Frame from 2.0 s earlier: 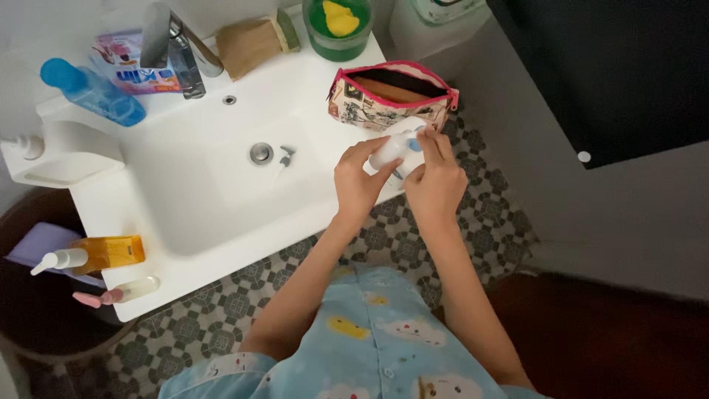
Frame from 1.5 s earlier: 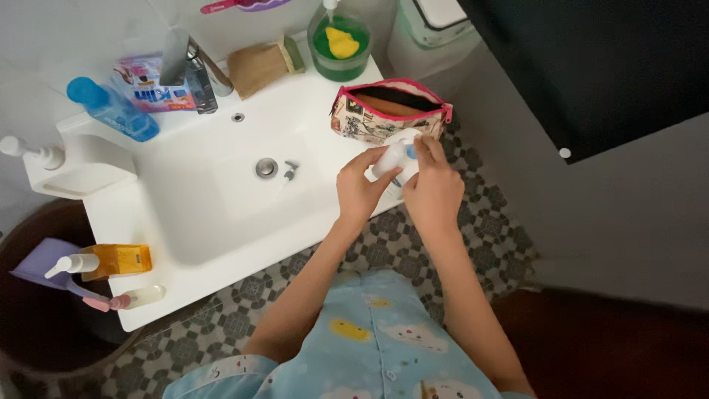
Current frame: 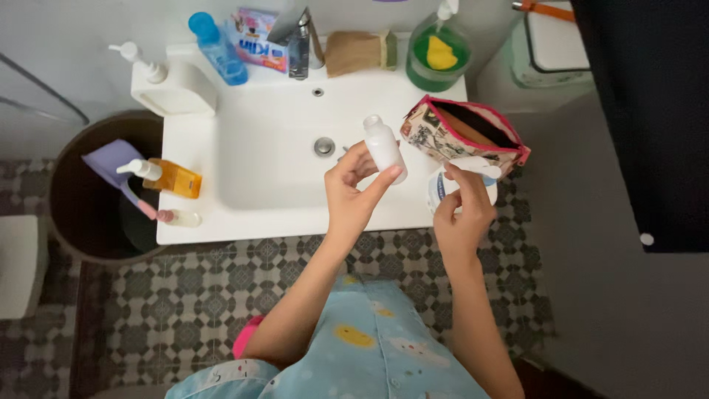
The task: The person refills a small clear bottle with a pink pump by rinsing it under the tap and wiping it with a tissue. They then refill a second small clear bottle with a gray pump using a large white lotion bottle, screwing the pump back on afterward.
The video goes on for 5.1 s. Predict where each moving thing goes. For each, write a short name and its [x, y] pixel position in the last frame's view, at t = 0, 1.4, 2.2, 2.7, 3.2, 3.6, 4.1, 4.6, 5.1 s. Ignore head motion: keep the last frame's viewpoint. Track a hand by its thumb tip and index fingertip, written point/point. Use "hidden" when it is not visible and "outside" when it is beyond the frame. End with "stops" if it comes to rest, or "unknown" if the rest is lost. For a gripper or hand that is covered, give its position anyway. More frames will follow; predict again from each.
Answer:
small clear bottle: [383, 149] [228, 163] [271, 173] [271, 175] [250, 166] [196, 122] [43, 30] outside outside
gray pump with dip tube: [345, 153] [345, 153] [327, 180] [332, 180] [328, 150] [291, 65] outside outside outside
left hand: [399, 169]/[386, 138] [238, 169]/[228, 155] [281, 178]/[273, 170] [279, 178]/[271, 170] [260, 171]/[251, 164] [208, 132]/[195, 117] [68, 54]/[39, 17] outside outside
right hand: [460, 192]/[451, 163] [294, 160]/[289, 143] [314, 166]/[323, 170] [317, 170]/[324, 171] [305, 137]/[314, 139] [244, 49]/[260, 54] outside outside outside

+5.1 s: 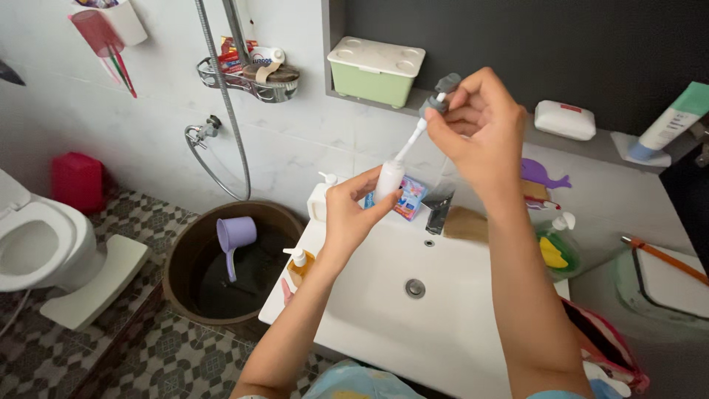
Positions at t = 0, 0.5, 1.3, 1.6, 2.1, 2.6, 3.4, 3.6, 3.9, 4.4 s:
gray pump with dip tube: [433, 106] [401, 122] [393, 134] [392, 136] [392, 139] [393, 143] [383, 137] [380, 136] [389, 141] [391, 143]
right hand: [430, 110]/[457, 105] [396, 132]/[419, 116] [391, 147]/[412, 120] [390, 149]/[412, 116] [395, 146]/[389, 110] [397, 152]/[391, 134] [402, 147]/[400, 129] [403, 152]/[399, 133] [410, 148]/[409, 122] [425, 172]/[418, 121]

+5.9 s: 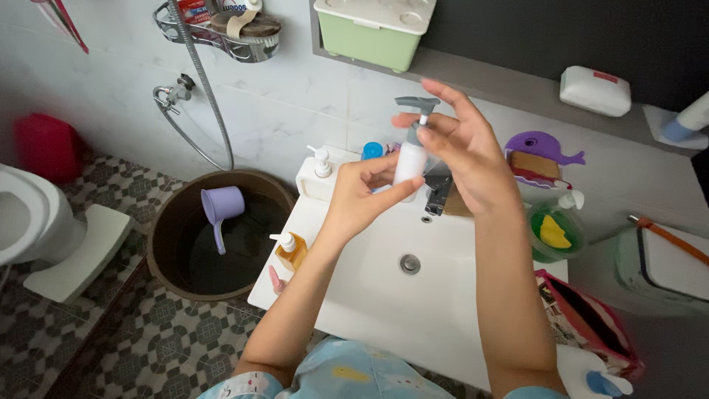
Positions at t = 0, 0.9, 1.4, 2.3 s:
gray pump with dip tube: [420, 124] [430, 130] [435, 139] [444, 146]
left hand: [415, 185]/[415, 155] [418, 176]/[405, 148] [415, 174]/[396, 154] [429, 184]/[407, 154]
right hand: [418, 133]/[426, 84] [435, 144]/[420, 122] [428, 154]/[425, 137] [443, 155]/[434, 141]

